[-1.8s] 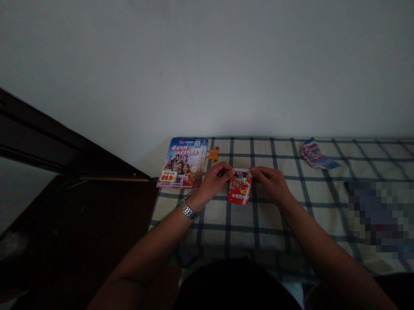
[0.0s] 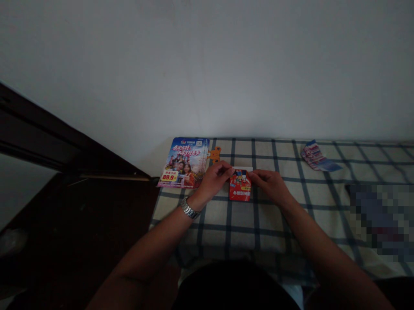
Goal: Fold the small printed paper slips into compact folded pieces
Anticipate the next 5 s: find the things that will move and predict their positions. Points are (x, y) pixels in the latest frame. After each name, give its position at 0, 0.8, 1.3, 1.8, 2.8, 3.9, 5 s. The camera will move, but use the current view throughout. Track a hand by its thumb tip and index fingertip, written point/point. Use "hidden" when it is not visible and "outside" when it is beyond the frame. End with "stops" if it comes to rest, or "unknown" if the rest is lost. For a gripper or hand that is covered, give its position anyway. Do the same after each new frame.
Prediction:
small red printed paper slip: (241, 184) (240, 182) (241, 185) (241, 197) (241, 194) (237, 189) (237, 185)
left hand: (235, 169)/(233, 173) (233, 168)/(230, 172) (233, 170)/(230, 173) (243, 180)/(242, 184) (241, 177)/(239, 180) (239, 174)/(236, 181) (237, 171)/(232, 178)
right hand: (248, 173)/(249, 184) (247, 177)/(244, 183) (247, 179)/(244, 186) (242, 186)/(243, 195) (242, 183)/(240, 189) (243, 184)/(239, 189) (247, 183)/(243, 189)

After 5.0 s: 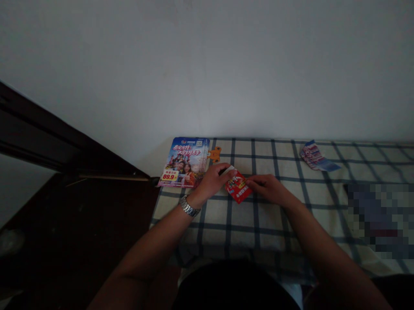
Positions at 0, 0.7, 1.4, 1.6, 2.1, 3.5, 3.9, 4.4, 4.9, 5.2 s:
small red printed paper slip: (237, 185) (239, 182) (241, 185) (242, 187) (241, 188) (245, 195) (244, 191) (243, 169) stops
left hand: (237, 171)/(232, 178) (235, 170)/(234, 172) (241, 177)/(240, 180) (242, 179)/(242, 181) (240, 179)/(241, 182) (242, 178)/(239, 183) (240, 174)/(238, 177) (236, 177)/(238, 175) (239, 192)/(245, 185) (244, 199)/(249, 185)
right hand: (247, 183)/(243, 189) (250, 179)/(248, 186) (245, 179)/(246, 180) (245, 180)/(245, 181) (244, 181)/(243, 182) (244, 181)/(244, 183) (246, 178)/(245, 180) (255, 172)/(250, 168) (254, 177)/(246, 171) (252, 176)/(247, 168)

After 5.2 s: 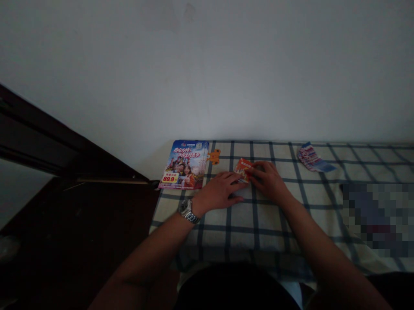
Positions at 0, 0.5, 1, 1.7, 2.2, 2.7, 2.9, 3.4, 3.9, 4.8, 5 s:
left hand: (244, 200)/(249, 187) (245, 201)/(250, 187) (244, 202)/(251, 187) (243, 197)/(245, 187) (242, 195)/(246, 187) (240, 192)/(247, 186) (240, 189)/(241, 184) (240, 185)/(240, 181) (236, 184)/(239, 175) (237, 190)/(248, 182) (238, 191)/(248, 182)
right hand: (251, 177)/(246, 170) (251, 176)/(250, 175) (254, 162)/(253, 163) (250, 178)/(250, 174) (250, 185)/(248, 174) (249, 187)/(243, 179) (248, 188)/(243, 181) (244, 184)/(240, 184) (257, 178)/(253, 169) (263, 185)/(256, 181) (262, 185)/(256, 181)

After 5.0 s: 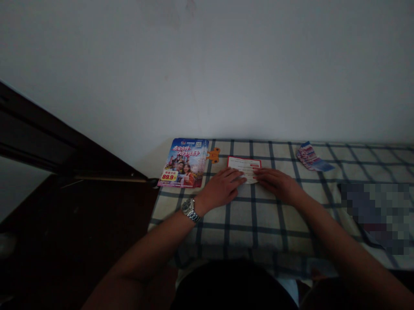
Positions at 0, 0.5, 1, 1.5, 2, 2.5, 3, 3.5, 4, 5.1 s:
left hand: (237, 189)/(247, 181) (238, 191)/(244, 185) (241, 191)/(245, 186) (241, 192)/(249, 182) (243, 194)/(248, 183) (243, 194)/(250, 181) (243, 194)/(250, 182) (241, 191)/(245, 185) (241, 193)/(247, 184) (244, 198)/(250, 183)
right hand: (261, 183)/(255, 180) (257, 175)/(254, 174) (250, 170)/(250, 168) (248, 170)/(250, 168) (247, 169)/(249, 168) (249, 168)/(249, 167) (250, 182)/(244, 174) stops

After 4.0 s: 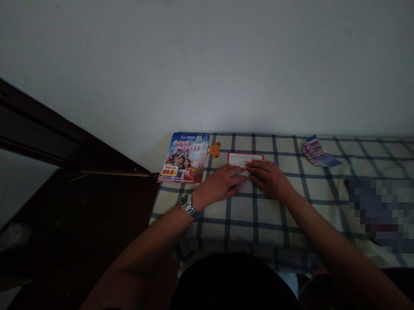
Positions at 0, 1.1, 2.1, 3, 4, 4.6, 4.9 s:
left hand: (242, 188)/(248, 179) (245, 194)/(251, 179) (247, 198)/(252, 180) (247, 199)/(252, 181) (246, 199)/(250, 182) (246, 194)/(251, 181) (245, 194)/(252, 182)
right hand: (251, 177)/(245, 169) (253, 176)/(245, 169) (253, 175)/(246, 171) (254, 175)/(253, 176) (263, 159)/(263, 161) (251, 172)/(249, 171) (251, 172)/(250, 170)

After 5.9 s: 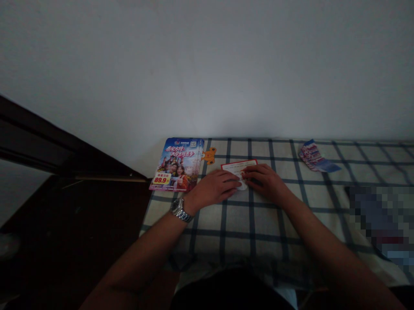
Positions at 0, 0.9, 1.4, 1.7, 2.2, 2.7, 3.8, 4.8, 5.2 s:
left hand: (237, 191)/(242, 187) (242, 178)/(237, 174) (235, 177)/(237, 172) (237, 176)/(236, 174) (239, 174)/(238, 172) (238, 173)/(237, 170) (238, 173)/(237, 170) (237, 172)/(238, 170) (229, 195)/(240, 189)

